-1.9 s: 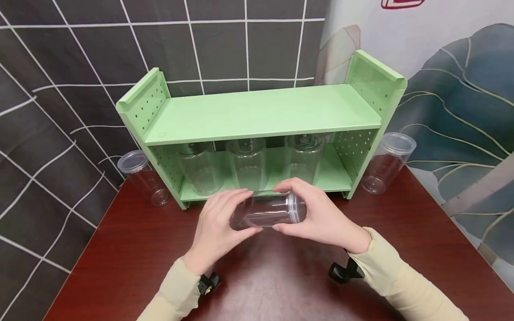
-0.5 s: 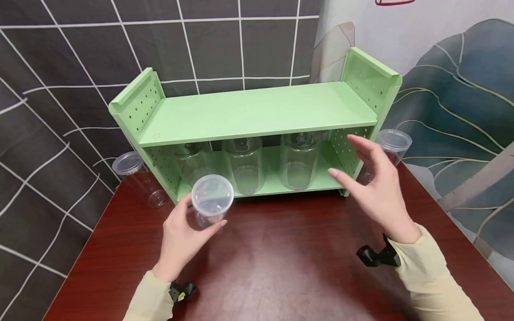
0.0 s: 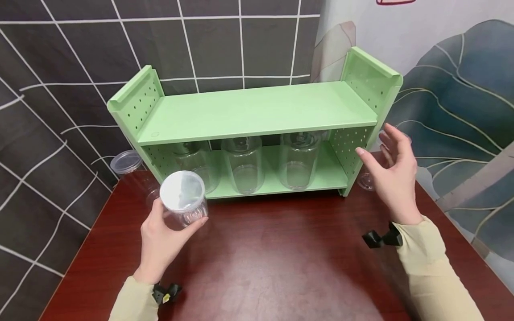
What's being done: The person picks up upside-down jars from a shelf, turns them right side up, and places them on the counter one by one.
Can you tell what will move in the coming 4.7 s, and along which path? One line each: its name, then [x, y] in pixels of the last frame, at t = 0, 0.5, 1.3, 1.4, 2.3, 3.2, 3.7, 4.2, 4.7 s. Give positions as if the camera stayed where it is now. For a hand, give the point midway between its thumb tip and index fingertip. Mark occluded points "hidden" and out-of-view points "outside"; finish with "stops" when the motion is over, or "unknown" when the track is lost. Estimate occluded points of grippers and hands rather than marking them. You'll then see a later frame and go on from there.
slim clear plastic jar with lid: [185, 200] [171, 201] [128, 202] [122, 202] [115, 198] [112, 202] stops
left hand: [190, 211] [177, 209] [139, 207] [134, 207] [119, 203] [96, 191] [105, 187] [154, 187] [191, 187]

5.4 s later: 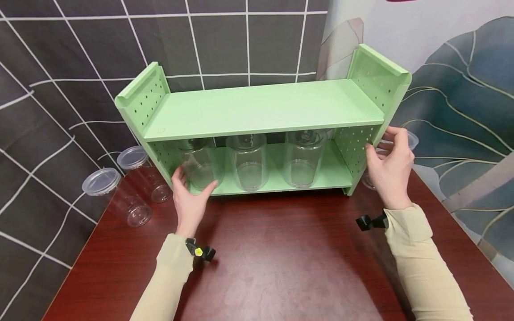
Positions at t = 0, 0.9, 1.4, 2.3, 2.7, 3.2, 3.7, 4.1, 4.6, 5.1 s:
wide clear plastic jar with lid: [201, 164] [199, 166] [200, 173] [196, 184] [211, 189] [259, 204] [273, 219] [275, 225] [275, 219] [283, 213]
left hand: [201, 174] [201, 174] [200, 186] [195, 198] [204, 202] [248, 213] [267, 224] [274, 229] [248, 209] [194, 179]
right hand: [380, 134] [380, 134] [380, 134] [379, 134] [385, 132] [299, 194] [288, 216] [288, 222] [290, 216] [298, 210]

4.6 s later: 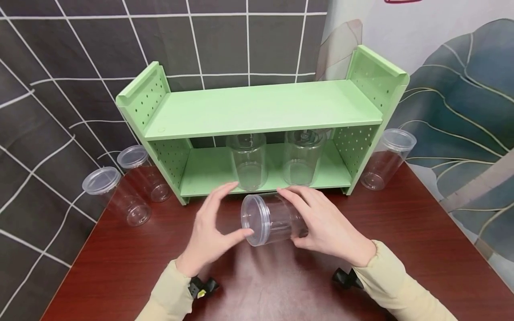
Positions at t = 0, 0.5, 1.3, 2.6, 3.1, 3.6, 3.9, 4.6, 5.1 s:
wide clear plastic jar with lid: [275, 218] [282, 212] [314, 196] [399, 179] [401, 191] stops
left hand: [248, 207] [194, 179] [162, 156] [157, 150] stops
right hand: [289, 215] [297, 210] [322, 199] [402, 185] [405, 193] [406, 197] [417, 191] [435, 175] [425, 164]

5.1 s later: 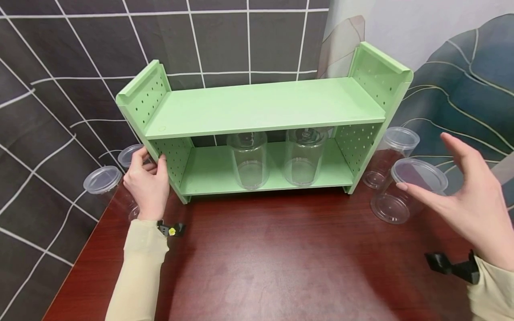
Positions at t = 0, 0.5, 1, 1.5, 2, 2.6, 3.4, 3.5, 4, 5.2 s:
wide clear plastic jar with lid: [249, 160] [249, 160] [249, 160] [249, 160] [249, 160] [249, 161] [244, 164] [243, 165] [244, 177] [263, 195]
right hand: [429, 163] [392, 165] [323, 178] [283, 188] [267, 180] [260, 169] [254, 174] [254, 175] [252, 187] [277, 203]

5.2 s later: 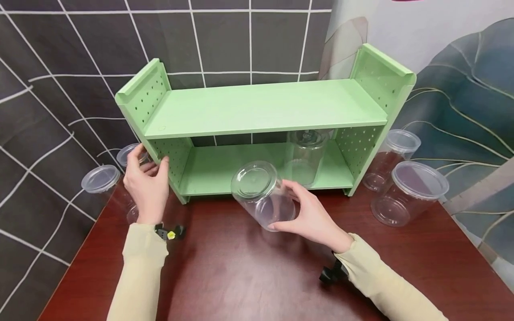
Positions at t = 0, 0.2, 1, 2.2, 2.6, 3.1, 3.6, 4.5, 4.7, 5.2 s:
wide clear plastic jar with lid: [263, 196] [268, 197] [269, 209] [259, 217] [242, 205] [217, 200] [194, 203] [147, 203] stops
left hand: [158, 149] [155, 151] [251, 196] [255, 217] [240, 212] [218, 209] [191, 210] [149, 213] [149, 211] [143, 207]
right hand: [277, 205] [282, 206] [282, 210] [256, 215] [289, 184] [338, 154] [390, 128] [388, 125] stops

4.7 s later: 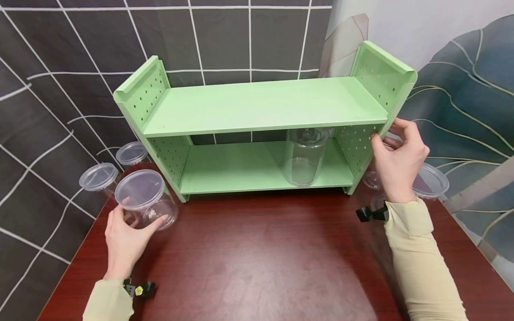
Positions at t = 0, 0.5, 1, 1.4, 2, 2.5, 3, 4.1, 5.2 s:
wide clear plastic jar with lid: [305, 157] [305, 157] [305, 157] [305, 157] [305, 157] [305, 157] [305, 157] [305, 158] [296, 165]
left hand: [148, 210] [142, 205] [140, 197] [174, 198] [233, 197] [278, 197] [297, 177] [303, 167] [294, 178]

